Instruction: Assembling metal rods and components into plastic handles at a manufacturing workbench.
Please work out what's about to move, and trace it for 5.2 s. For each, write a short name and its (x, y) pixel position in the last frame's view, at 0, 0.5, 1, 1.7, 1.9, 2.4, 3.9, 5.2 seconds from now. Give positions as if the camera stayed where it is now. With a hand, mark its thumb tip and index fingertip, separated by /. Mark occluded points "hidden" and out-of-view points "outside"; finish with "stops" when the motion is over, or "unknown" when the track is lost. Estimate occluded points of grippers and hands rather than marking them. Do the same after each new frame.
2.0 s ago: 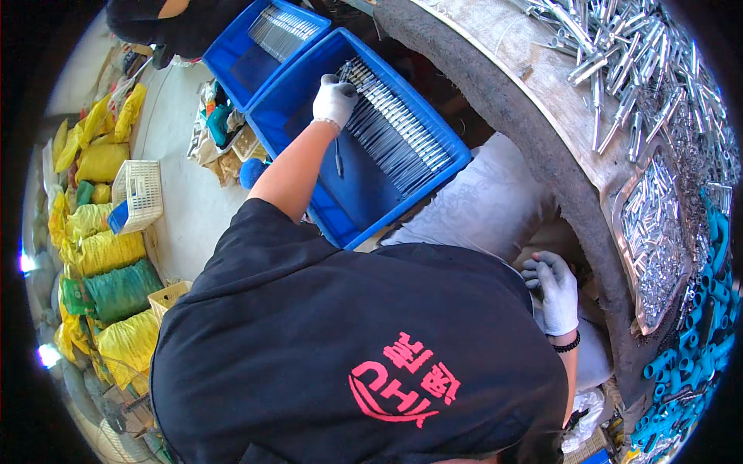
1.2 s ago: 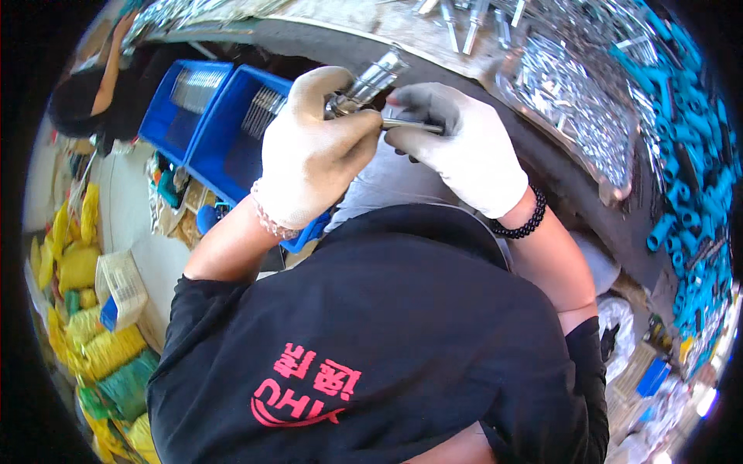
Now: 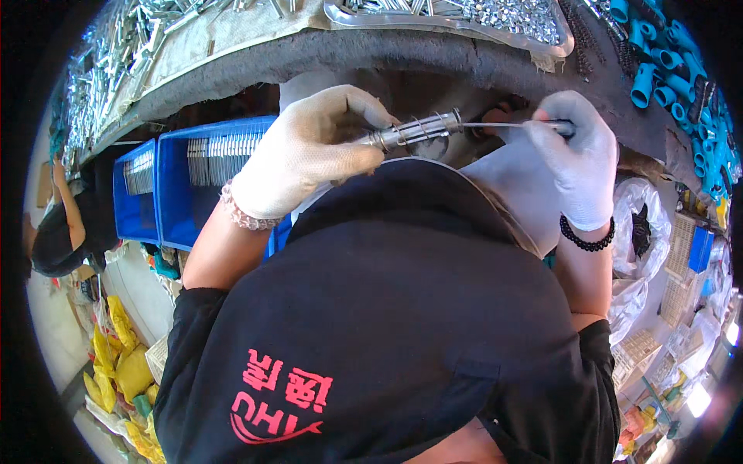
steel cylindrical mechanism with spring: (397, 137) (412, 136) (421, 126) (407, 116) (382, 105) (370, 136) (317, 157) (329, 177)
thin metal rod with thick end: (511, 124) (469, 124) (484, 114) (471, 92) (448, 74) hidden hidden hidden
teal plastic handle: hidden hidden hidden (632, 93) (649, 83) (496, 116) (375, 89) (384, 125)
left hand: (374, 158)/(382, 125) (397, 152)/(388, 131) (409, 137)/(394, 126) (385, 120)/(388, 114) (371, 100)/(370, 107) (353, 135)/(347, 127) (349, 94)/(384, 100) (371, 127)/(393, 127)
right hand: (528, 125)/(535, 120) (482, 122)/(479, 123) (490, 103)/(486, 107) (640, 61)/(655, 63) (665, 69)/(676, 58) (533, 100)/(523, 91) outside (399, 100)/(398, 87)

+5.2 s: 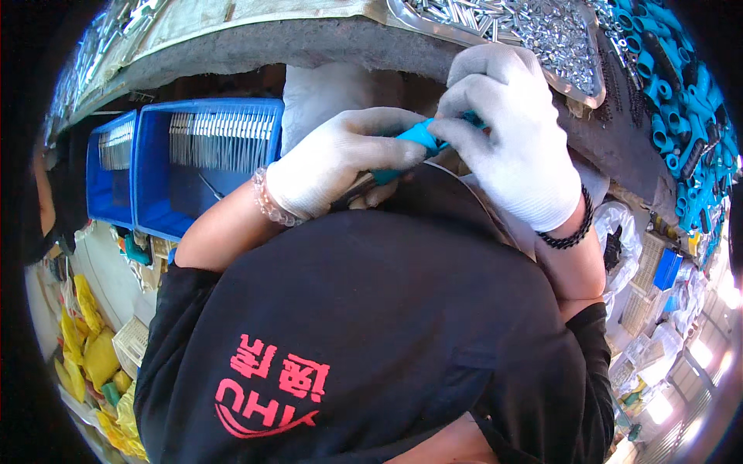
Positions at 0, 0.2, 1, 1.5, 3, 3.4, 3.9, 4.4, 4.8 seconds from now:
steel cylindrical mechanism with spring: (360, 186) (353, 180) (348, 183) (467, 99) (435, 134) (434, 129) (432, 123) stops
thin metal rod with thick end: hidden hidden hidden (557, 84) (498, 130) (495, 126) (491, 120) stops
teal plastic handle: (425, 139) (421, 129) (435, 130) (586, 61) (580, 69) stops
left hand: (423, 145)/(427, 140) (415, 137)/(425, 139) (424, 150)/(429, 135) (488, 101)/(471, 89) (441, 163)/(457, 118) (427, 150)/(446, 115) (433, 146)/(447, 110) (439, 141)/(448, 112) (436, 137)/(444, 112)
right hand: (450, 120)/(458, 110) (456, 121)/(469, 109) (517, 105)/(504, 97) (634, 64)/(633, 58) (505, 127)/(495, 124) (504, 125)/(495, 119) (496, 123)/(485, 118) (502, 119)/(490, 113) (496, 121)/(485, 115)

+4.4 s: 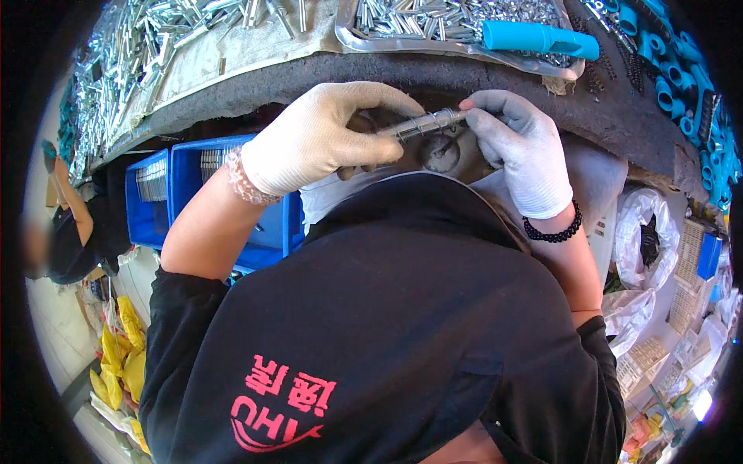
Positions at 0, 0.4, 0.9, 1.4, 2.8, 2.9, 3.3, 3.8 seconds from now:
steel cylindrical mechanism with spring: (401, 131) (399, 130) (401, 135) (401, 134) (370, 140) (364, 140) (362, 159) (353, 167)
thin metal rod with thick end: (460, 115) (458, 114) (455, 116) (458, 121) (443, 107) (437, 108) hidden hidden
teal plastic handle: (540, 39) (540, 39) (540, 39) (540, 39) (581, 62) (567, 105) (495, 134) (451, 151)
left hand: (399, 150)/(415, 120) (397, 147)/(412, 121) (395, 143)/(407, 125) (398, 145)/(412, 125) (352, 130)/(366, 132) (352, 125)/(361, 130) (360, 140)/(360, 143) (379, 135)/(386, 142)
right hand: (473, 115)/(464, 112) (469, 119)/(461, 115) (464, 121)/(458, 116) (466, 124)/(462, 113) (608, 83)/(609, 60) (605, 111)/(601, 84) (528, 129)/(520, 114) (476, 142)/(474, 133)

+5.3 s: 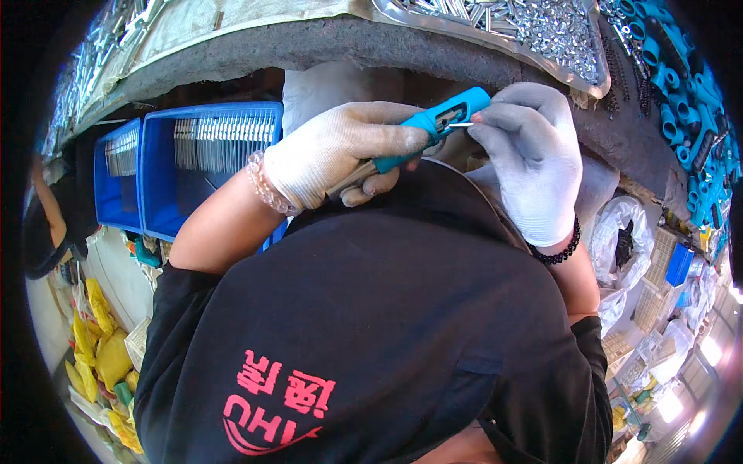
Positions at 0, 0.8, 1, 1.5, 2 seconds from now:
steel cylindrical mechanism with spring: (354, 177) (365, 189) (369, 182) (365, 116) (360, 114)
teal plastic handle: (432, 124) (450, 142) (452, 132) (439, 15) (438, 11)
left hand: (434, 129)/(419, 156) (440, 169)/(446, 139) (438, 164)/(447, 129) (418, 17)/(420, 15) (420, 14)/(424, 32)
right hand: (476, 133)/(484, 120) (457, 166)/(458, 127) (457, 151)/(462, 120) (535, 21)/(523, 9) (631, 47)/(638, 13)

